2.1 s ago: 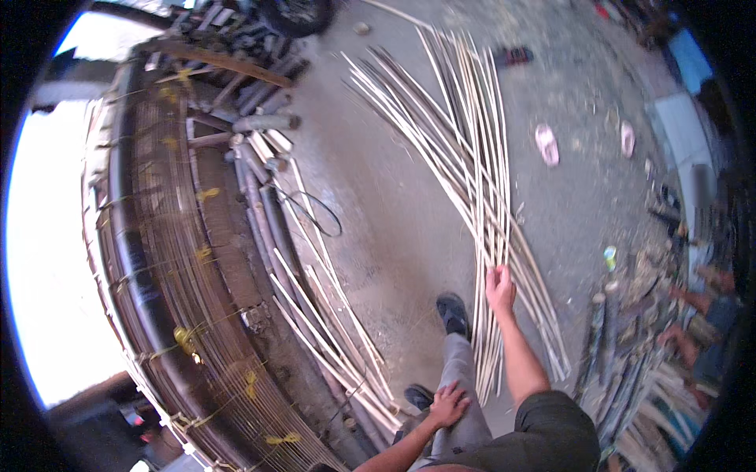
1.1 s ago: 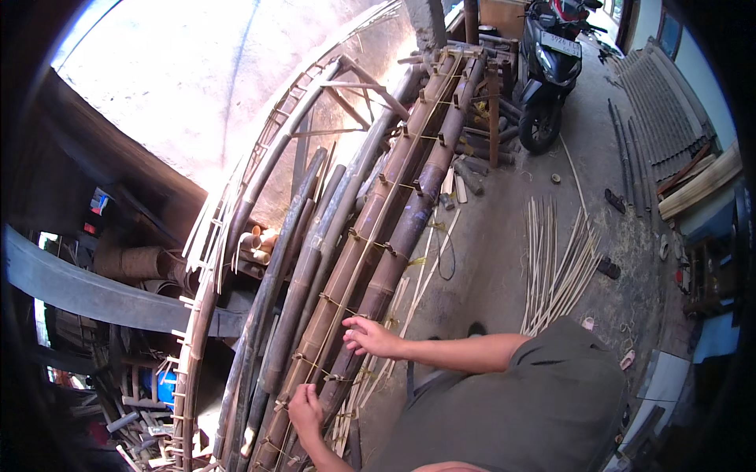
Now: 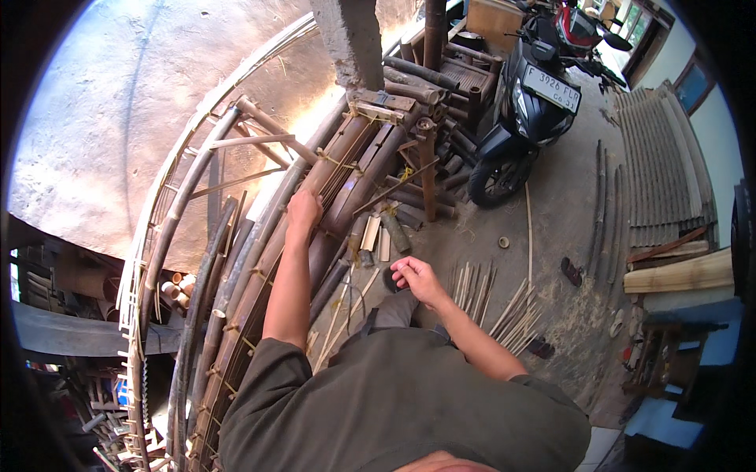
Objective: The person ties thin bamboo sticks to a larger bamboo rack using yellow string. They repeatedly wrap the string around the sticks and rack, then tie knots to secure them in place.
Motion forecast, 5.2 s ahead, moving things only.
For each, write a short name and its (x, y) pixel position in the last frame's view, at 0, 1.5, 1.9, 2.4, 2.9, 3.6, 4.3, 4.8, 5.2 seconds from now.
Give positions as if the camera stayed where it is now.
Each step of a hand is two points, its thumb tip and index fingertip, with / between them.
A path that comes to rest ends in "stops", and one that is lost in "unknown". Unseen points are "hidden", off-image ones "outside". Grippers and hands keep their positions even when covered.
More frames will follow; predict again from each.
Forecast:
thin bamboo stick: (321, 201) (278, 328) stops
yellow string: (339, 163) (320, 172) (352, 172) (344, 162) stops
yellow string: (376, 117) (376, 117) (376, 117) (399, 119) (366, 116) (383, 124) (376, 118) stops
yellow string: (303, 237) (303, 237) (303, 237) (303, 237) (303, 237) (319, 224) (339, 210) (329, 252) (315, 228)
left hand: (321, 196)/(318, 196) (345, 182)/(344, 182) (307, 149)/(310, 152) (384, 144)/(375, 145) (377, 131)/(377, 136) (330, 115)/(328, 119) (315, 237)/(306, 230) (306, 228)/(309, 231) (275, 194)/(276, 198)
right hand: (403, 264)/(395, 269) (321, 166)/(327, 172) (378, 210)/(388, 212) (397, 114)/(393, 115) (342, 126)/(349, 126) (406, 182)/(413, 186) (318, 212)/(318, 222) (315, 255)/(332, 257) (342, 276)/(350, 275)

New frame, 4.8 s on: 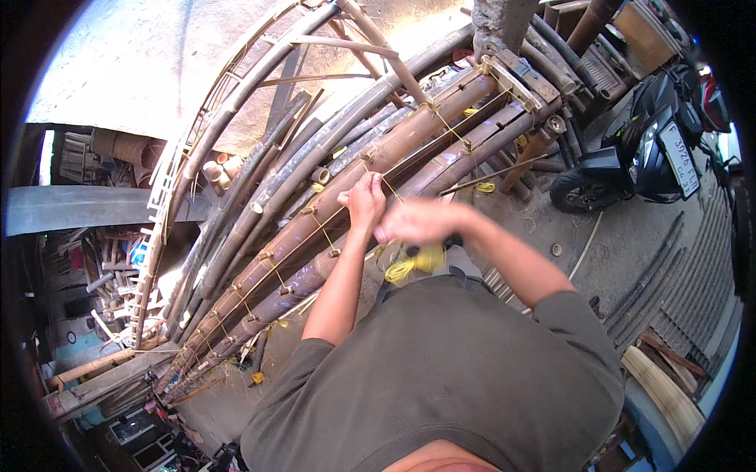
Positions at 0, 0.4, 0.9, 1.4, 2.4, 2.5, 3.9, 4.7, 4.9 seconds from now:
yellow string: (396, 224) (389, 186) (385, 175) stops
yellow string: (323, 231) (323, 234) (324, 238) (304, 258) (331, 221) (343, 219) (316, 238) stops
yellow string: hidden hidden (241, 300) (241, 300) hidden hidden hidden (190, 318) (178, 326)
left hand: (378, 176)/(380, 178) (354, 121)/(354, 124) (330, 221)/(326, 214) (324, 216)/(329, 213) (288, 180)/(290, 176) (263, 194)/(262, 187) (262, 209)/(264, 208) (251, 282)/(251, 274) (249, 282)/(255, 277)
right hand: (380, 228)/(397, 230) (399, 248)/(407, 247) (347, 235)/(335, 238) (291, 240)/(304, 246) (449, 219)/(453, 221) (435, 236)/(442, 240) (299, 313)/(307, 310) (219, 278)/(234, 267) (217, 309)/(226, 305)

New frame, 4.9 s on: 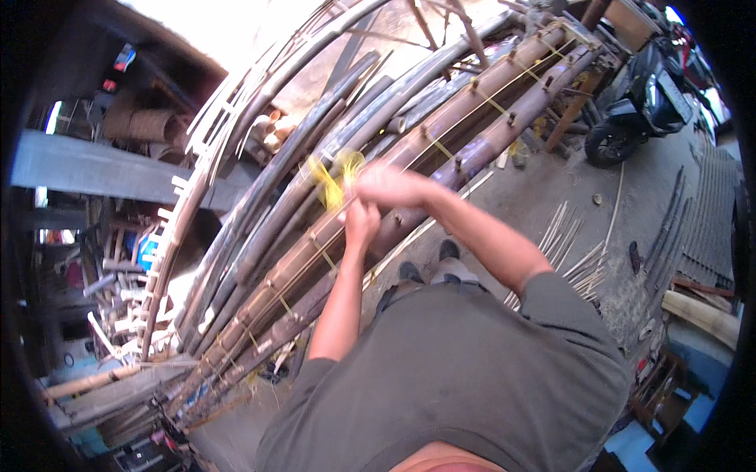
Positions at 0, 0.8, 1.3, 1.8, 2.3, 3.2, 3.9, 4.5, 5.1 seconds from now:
yellow string: (334, 177) (373, 163) (320, 190) (332, 236) (332, 236) (280, 225) (321, 257) stops
yellow string: (324, 254) hidden hidden (348, 250) (330, 274) (313, 275) (300, 293) (239, 261) (297, 286)
yellow string: (282, 294) (282, 294) (282, 294) (282, 294) (282, 294) (282, 294) (282, 294) (282, 294) (238, 311)
left hand: (375, 193)/(378, 192) (343, 152)/(346, 149) (318, 167)/(321, 168) (341, 243)/(336, 234) (329, 244)/(333, 243) (229, 221)/(235, 226) (295, 284)/(293, 279) (284, 283)/(290, 281) (262, 242)/(267, 237)
right hand: (357, 203)/(360, 207) (512, 208)/(512, 221) (432, 253)/(427, 263) (330, 251)/(328, 261) (324, 281)/(340, 285) (437, 262)/(430, 264) (316, 299)/(307, 301) (247, 304)/(261, 306) (300, 347)/(300, 340)

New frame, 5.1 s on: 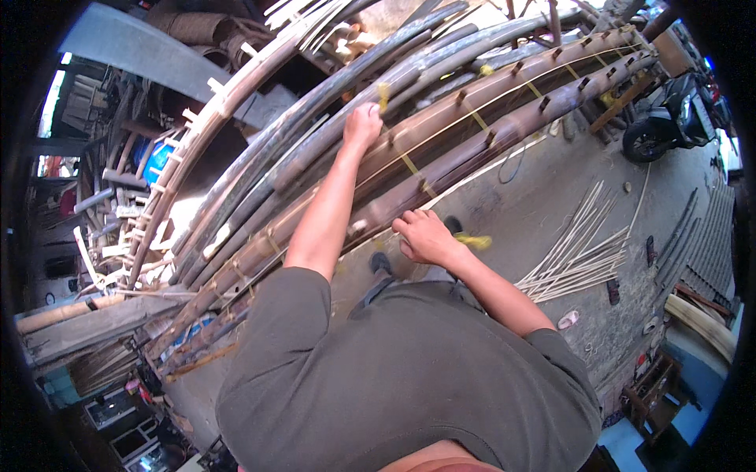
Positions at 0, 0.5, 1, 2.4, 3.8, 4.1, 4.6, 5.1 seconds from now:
yellow string: (410, 165) (423, 154) (423, 154) (423, 154) hidden hidden hidden hidden
yellow string: (337, 170) (268, 201) (337, 237) (281, 241) (279, 249) stops
yellow string: (280, 247) (280, 247) (280, 247) (280, 247) (202, 272) (238, 294) (254, 265) (259, 266)
left hand: (376, 108)/(377, 108) (353, 197)/(350, 195) (340, 203)/(344, 200) (292, 235)/(298, 233) (265, 265)/(267, 260) (253, 269)/(261, 266) (226, 213)/(235, 212) (217, 253)/(217, 244)
right hand: (404, 239)/(405, 230) (264, 215)/(275, 222) (340, 267)/(343, 262) (261, 208)/(284, 192) (199, 260)/(216, 259) (219, 293)/(237, 296) (264, 316)/(280, 315) (238, 328)/(241, 324)

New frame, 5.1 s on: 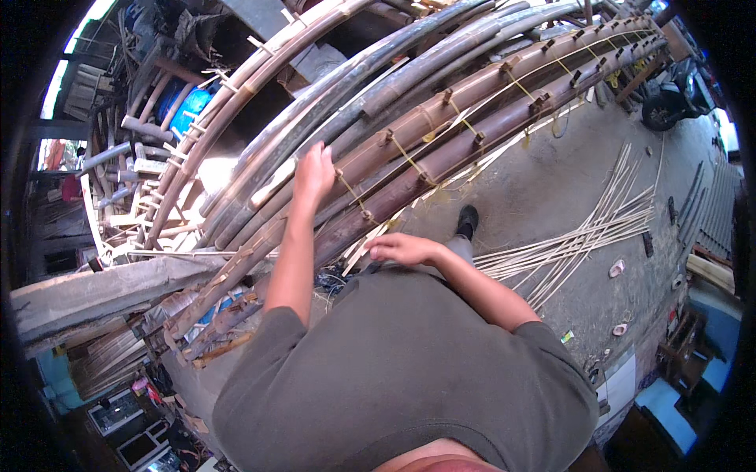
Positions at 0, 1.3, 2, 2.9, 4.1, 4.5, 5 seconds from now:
yellow string: (352, 195) (334, 185) (386, 214) hidden hidden hidden hidden
left hand: (334, 150)/(328, 144) (354, 199)/(356, 199) (334, 146)/(334, 150) (486, 103)/(478, 98) (666, 165)/(664, 169) (662, 185)/(659, 183) (622, 148)/(618, 147)
right hand: (374, 246)/(367, 247) (314, 153)/(319, 176) (482, 208)/(463, 209) (498, 154)/(520, 137) (540, 232)/(533, 230) (552, 214)/(547, 214) (628, 203)/(622, 201)

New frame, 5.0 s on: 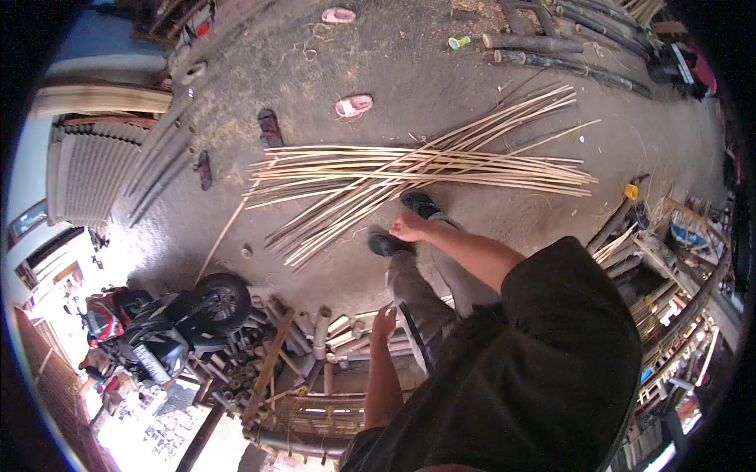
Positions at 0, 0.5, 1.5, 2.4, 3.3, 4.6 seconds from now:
thin bamboo stick: hidden (396, 179) (395, 214) (609, 406) outside (365, 470)
left hand: (395, 311)/(387, 305) (407, 296)/(386, 292) (348, 252)/(324, 228) (597, 413)/(591, 403) outside (333, 468)/(336, 464)
right hand: (392, 228)/(397, 229) (400, 182)/(403, 182) (393, 218)/(400, 213) (400, 395)/(426, 394) (318, 464)/(316, 460) (296, 471)/outside

